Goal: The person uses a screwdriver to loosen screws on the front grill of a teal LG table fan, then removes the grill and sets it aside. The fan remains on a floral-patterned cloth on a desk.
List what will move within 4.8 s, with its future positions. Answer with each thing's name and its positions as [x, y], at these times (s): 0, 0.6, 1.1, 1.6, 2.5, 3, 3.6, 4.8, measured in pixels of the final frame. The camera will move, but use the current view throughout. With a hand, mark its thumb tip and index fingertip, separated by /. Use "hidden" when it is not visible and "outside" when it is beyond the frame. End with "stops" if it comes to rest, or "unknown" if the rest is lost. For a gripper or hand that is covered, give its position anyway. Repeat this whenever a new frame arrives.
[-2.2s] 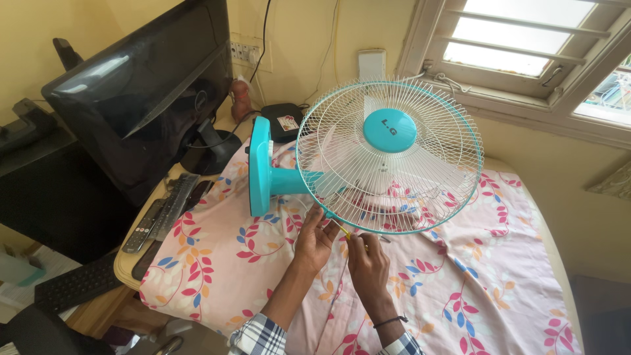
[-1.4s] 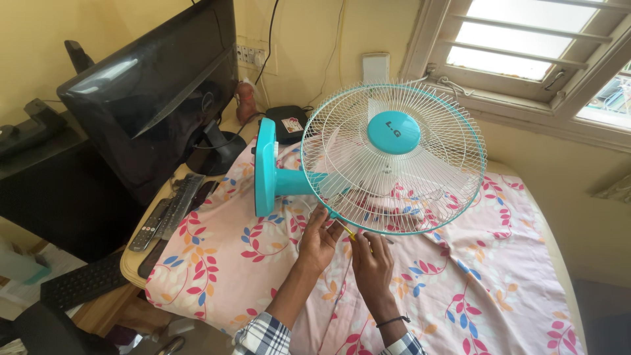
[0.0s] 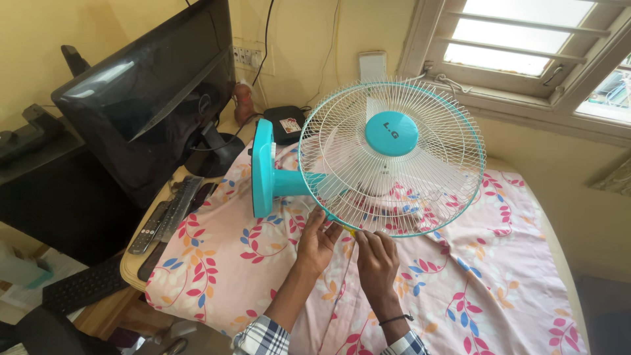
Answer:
right hand: [358, 238]/[358, 230] [351, 240]/[361, 238] [360, 243]/[358, 234] [353, 236]/[360, 229] [354, 240]/[358, 230] [345, 241]/[359, 237] [353, 237]/[358, 228] [349, 237]/[355, 231]

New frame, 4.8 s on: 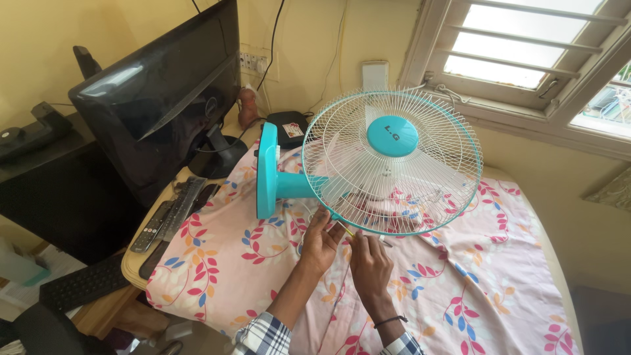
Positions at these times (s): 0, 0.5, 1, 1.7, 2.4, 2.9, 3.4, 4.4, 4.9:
yellow-handled screwdriver: [352, 235] [352, 240] [353, 235] [353, 237] [353, 237] [357, 234] [355, 238] [394, 258] [387, 263]
left hand: [326, 213]/[327, 204] [326, 212]/[328, 205] [327, 215]/[329, 205] [326, 213]/[327, 204] [329, 215]/[331, 208] [329, 215]/[331, 207] [330, 215]/[333, 208] [341, 230]/[342, 228] [332, 225]/[341, 225]
right hand: [351, 238]/[357, 233] [350, 243]/[355, 239] [356, 239]/[359, 230] [355, 240]/[357, 241] [352, 239]/[357, 240] [360, 238]/[364, 229] [352, 241]/[359, 239] [383, 256]/[396, 251] [382, 261]/[388, 249]

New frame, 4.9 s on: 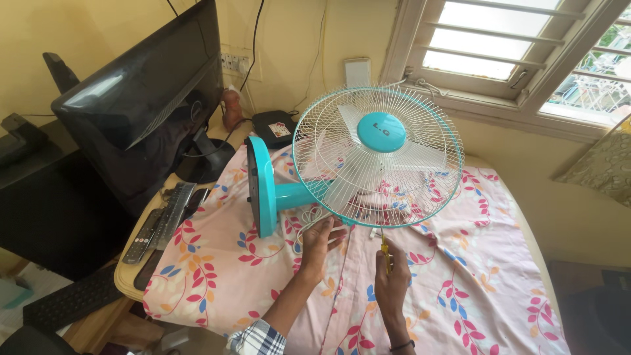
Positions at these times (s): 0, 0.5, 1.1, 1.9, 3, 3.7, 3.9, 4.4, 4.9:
yellow-handled screwdriver: [385, 252] [379, 252] [372, 243] [370, 232] [354, 228] [360, 225] stops
left hand: [330, 220]/[338, 219] [340, 220]/[340, 224] [337, 220]/[339, 222] [340, 218]/[347, 225] [328, 206]/[328, 204] stops
right hand: [381, 251]/[386, 239] [376, 256]/[379, 247] [373, 248]/[375, 235] [380, 244]/[373, 228] [364, 240]/[360, 227] [367, 234]/[363, 221] stops

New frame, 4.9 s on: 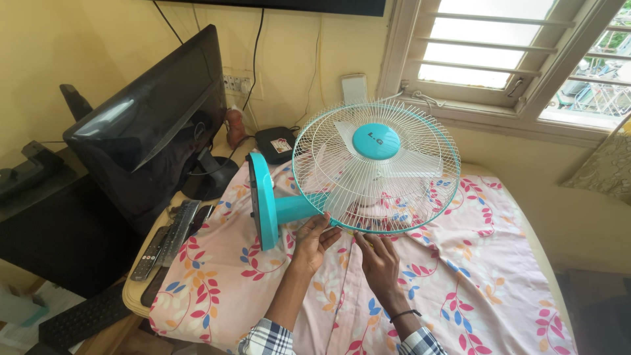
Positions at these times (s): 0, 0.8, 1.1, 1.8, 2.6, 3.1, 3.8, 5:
yellow-handled screwdriver: [356, 235] [363, 242] [347, 237] [351, 240] [358, 245] [353, 241] [367, 242] [368, 241]
left hand: [326, 216]/[327, 219] [325, 217]/[326, 217] [324, 218]/[326, 217] [326, 218]/[326, 218] [328, 219]/[329, 218] [329, 220]/[330, 221] [334, 224]/[337, 226] [339, 227]/[340, 230]
right hand: [364, 244]/[356, 231] [363, 245]/[353, 230] [349, 243]/[349, 237] [355, 247]/[357, 240] [350, 248]/[362, 241] [353, 243]/[357, 241] [368, 246]/[370, 238] [374, 243]/[374, 238]

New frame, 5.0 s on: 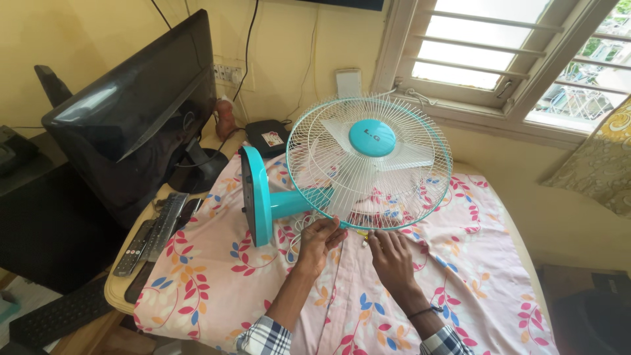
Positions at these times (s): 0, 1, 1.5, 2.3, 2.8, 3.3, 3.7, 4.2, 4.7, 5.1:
yellow-handled screwdriver: [366, 236] [364, 236] [357, 238] [386, 256] [381, 264] stops
left hand: [336, 222]/[336, 225] [334, 220]/[335, 224] [332, 217]/[331, 223] [316, 220]/[325, 218] [326, 241]/[324, 234] [329, 246]/[328, 225] [328, 201]/[330, 188] [326, 198]/[325, 191] [325, 202]/[326, 194] [332, 205]/[331, 196]
right hand: [372, 238]/[372, 233] [370, 241]/[370, 230] [359, 235]/[358, 245] [382, 260]/[386, 253] [384, 256]/[386, 252] [379, 244]/[380, 239] [388, 246]/[389, 240] [430, 234]/[410, 219] [423, 232]/[412, 216] [420, 243]/[437, 209]

